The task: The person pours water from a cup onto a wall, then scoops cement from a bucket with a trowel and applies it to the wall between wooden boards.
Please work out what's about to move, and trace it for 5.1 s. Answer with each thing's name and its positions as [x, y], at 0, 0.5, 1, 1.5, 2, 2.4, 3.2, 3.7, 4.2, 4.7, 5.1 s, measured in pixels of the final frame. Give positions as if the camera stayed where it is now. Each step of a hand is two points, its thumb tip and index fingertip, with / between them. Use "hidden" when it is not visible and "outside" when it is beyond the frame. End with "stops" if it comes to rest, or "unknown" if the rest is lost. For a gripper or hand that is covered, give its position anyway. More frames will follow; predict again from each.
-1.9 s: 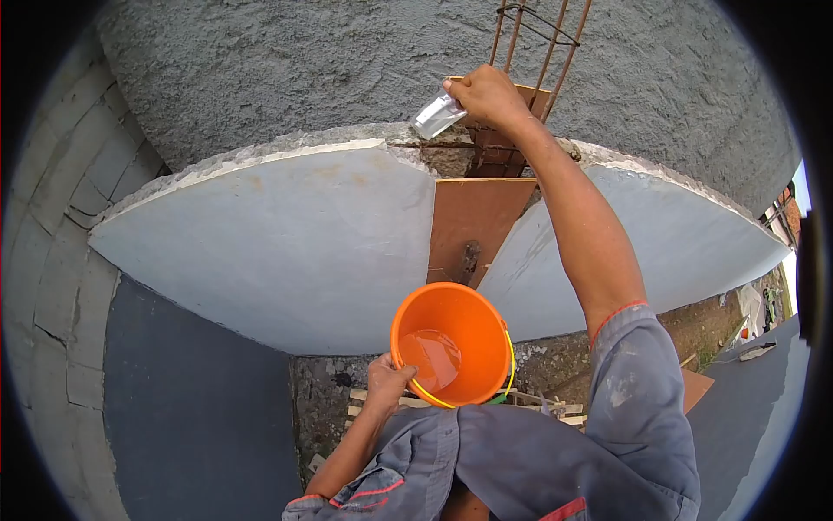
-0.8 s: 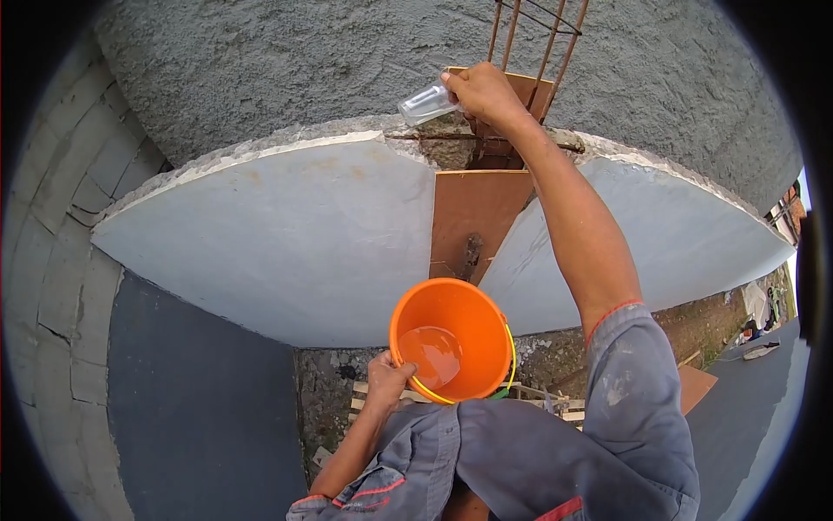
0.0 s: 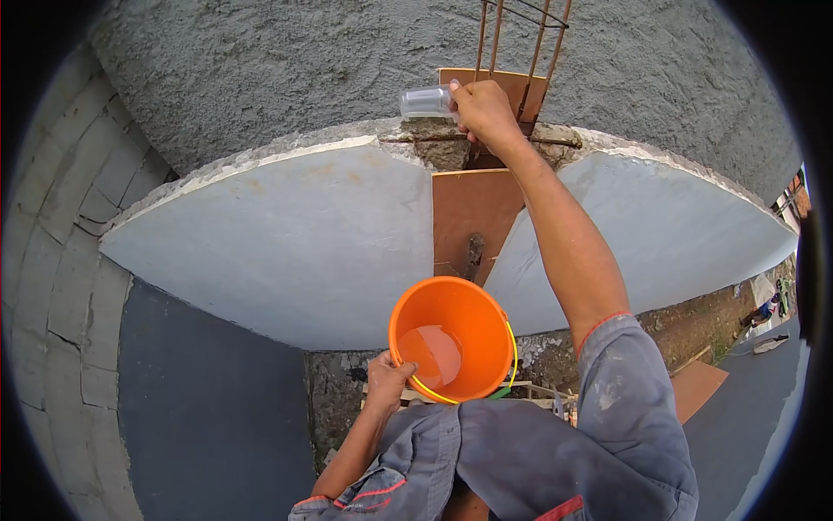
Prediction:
clear plastic cup: [428, 103] [441, 315] [484, 318] [576, 204] [588, 145] [589, 134] [590, 136] [589, 137] [590, 137] [594, 139] [558, 216]
orange water bucket: [450, 340] [454, 335] [506, 338] [517, 339] [501, 339] [498, 337] stops
left hand: [415, 365]/[414, 355] [419, 359]/[418, 348] [466, 358]/[465, 351] [479, 357]/[477, 350] [464, 360]/[461, 351] [462, 359]/[458, 350] [457, 359]/[455, 351] stops
right hand: [451, 87]/[454, 115] [447, 294]/[459, 308] [489, 331]/[492, 328] [580, 197]/[590, 198] [574, 123]/[587, 122] [571, 114]/[584, 110] [572, 122]/[576, 107] [570, 126]/[574, 111] [568, 127]/[570, 112] [572, 126]/[570, 111] [574, 121]/[570, 112]

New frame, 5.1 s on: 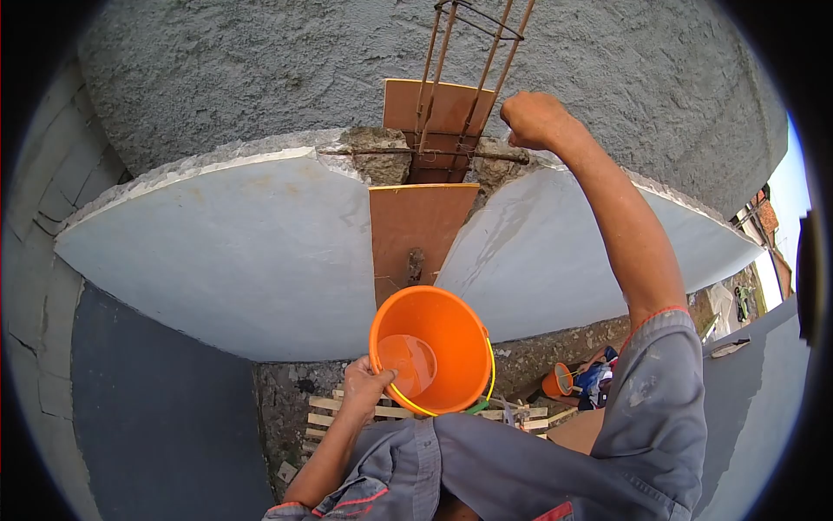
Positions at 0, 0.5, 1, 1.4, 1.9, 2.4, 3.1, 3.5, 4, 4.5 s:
clear plastic cup: [497, 234] [447, 315] [411, 368] [444, 324] [527, 151] [511, 215] [487, 290] [447, 347] [428, 333] [403, 315]
orange water bucket: [431, 350] [430, 352] [437, 351] [454, 355] [439, 363] [421, 366] [340, 363] [343, 354] [394, 335] [395, 335]
left hand: [395, 371]/[393, 364] [393, 373]/[392, 365] [404, 371]/[402, 363] [417, 374]/[415, 367] [405, 379]/[402, 374] [386, 386]/[384, 379] [311, 382]/[307, 380] [313, 383]/[308, 377] [382, 391]/[370, 391] [359, 373]/[350, 370]
right hand: [522, 136]/[519, 127] [511, 127]/[516, 125] [411, 355]/[419, 365] [447, 328]/[452, 320] [536, 166]/[537, 155] [504, 131]/[507, 128] [493, 294]/[501, 292] [458, 346]/[464, 342] [361, 327]/[363, 342] [414, 316]/[416, 303]

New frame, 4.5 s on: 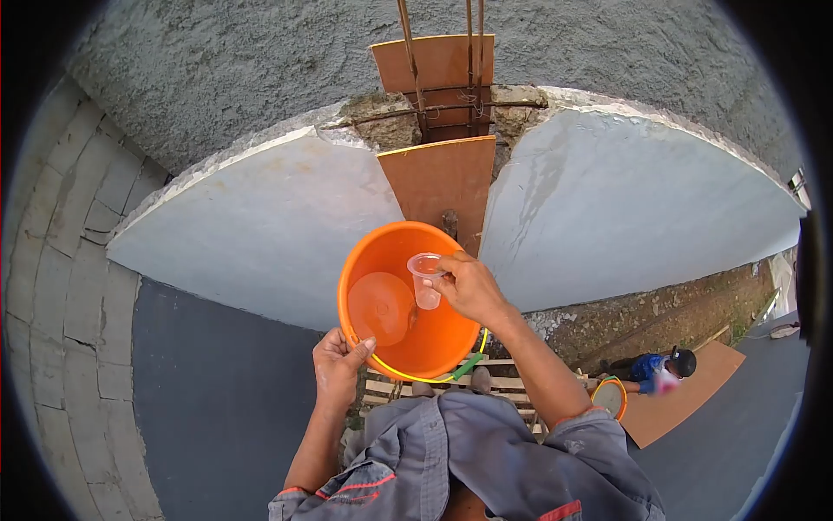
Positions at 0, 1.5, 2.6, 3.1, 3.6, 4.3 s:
clear plastic cup: [427, 280] [516, 298] [447, 252] [520, 344] stops
orange water bucket: [410, 301] [247, 6] [392, 214] [519, 337] [610, 385] [634, 363]
left hand: [373, 340]/[364, 337] [163, 28]/[153, 37] [281, 291]/[277, 274] [464, 334]/[460, 329] [500, 370]/[500, 360] [441, 421]/[431, 416]
right hand: [432, 281]/[435, 267] [537, 285]/[528, 301] [474, 290]/[488, 274] [548, 385]/[568, 377] [600, 415]/[600, 414] [633, 382]/[631, 381]

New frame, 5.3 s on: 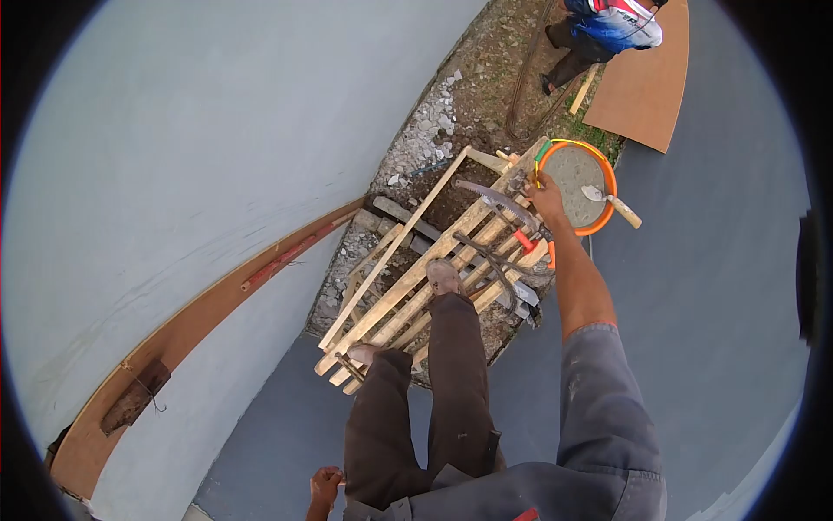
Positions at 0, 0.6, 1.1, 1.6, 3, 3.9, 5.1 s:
orange cement bucket: [574, 188] [573, 186] [569, 188] [487, 271] outside [240, 503] [242, 503]
wooden-handled trowel: [612, 201] [612, 201] [612, 201] [612, 201] [612, 201] [220, 496] [256, 487]
left hand: [338, 472]/[338, 470] [342, 472]/[343, 471] [331, 479]/[333, 477] [328, 466]/[330, 463] [275, 515]/[277, 514] [283, 514]/[279, 510] [286, 513]/[281, 508]
right hand: [525, 186]/[537, 173] [526, 167]/[543, 161] [596, 174]/[593, 187] [528, 281]/[528, 302] outside [211, 501]/[203, 489] [254, 493]/[248, 480]

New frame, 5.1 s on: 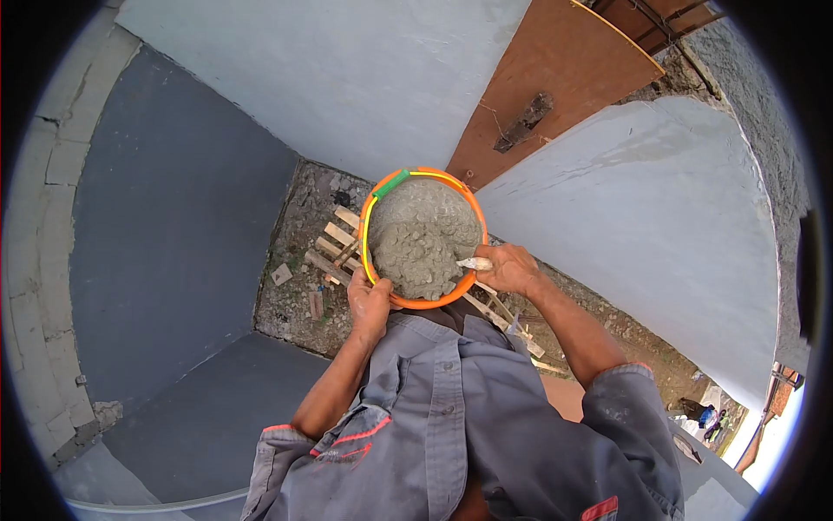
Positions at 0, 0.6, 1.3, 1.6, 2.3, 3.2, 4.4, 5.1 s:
orange cement bucket: [423, 238] [434, 239] [439, 243] [439, 244] [435, 240] [423, 230] [417, 234] [416, 231]
wooden-handled trowel: [458, 263] [531, 243] [695, 55] [705, 61] [509, 209] [458, 247] [677, 53] [703, 77]
right hand: [480, 275]/[479, 263] [557, 260]/[560, 247] [720, 80]/[730, 94] [732, 91]/[746, 109] [549, 222]/[546, 213] [478, 267]/[482, 250] [713, 91]/[716, 97] [727, 105]/[725, 105]

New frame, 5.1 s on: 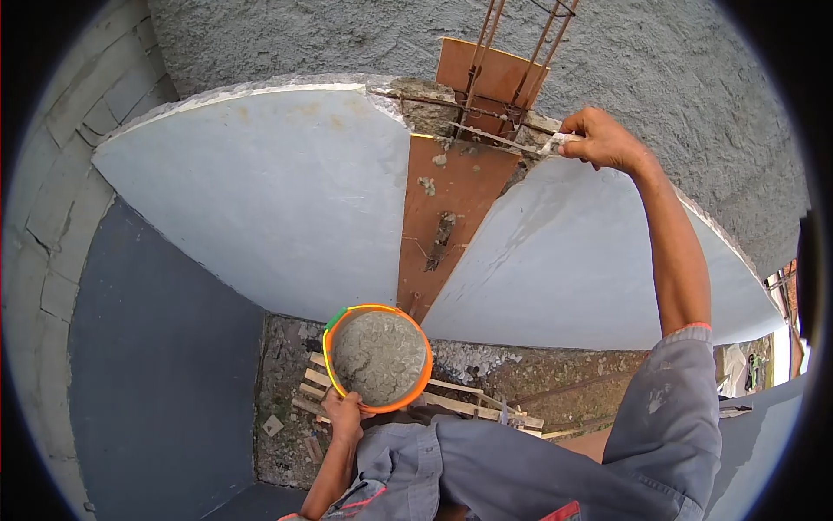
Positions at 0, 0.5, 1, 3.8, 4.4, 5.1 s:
wooden-handled trowel: [534, 147] [396, 356] [420, 355] [420, 355] [400, 361] [402, 336]
right hand: [565, 150]/[567, 150] [412, 367]/[416, 358] [611, 413]/[613, 412] [572, 490]/[565, 498] [424, 376]/[426, 359] [432, 332]/[434, 325]

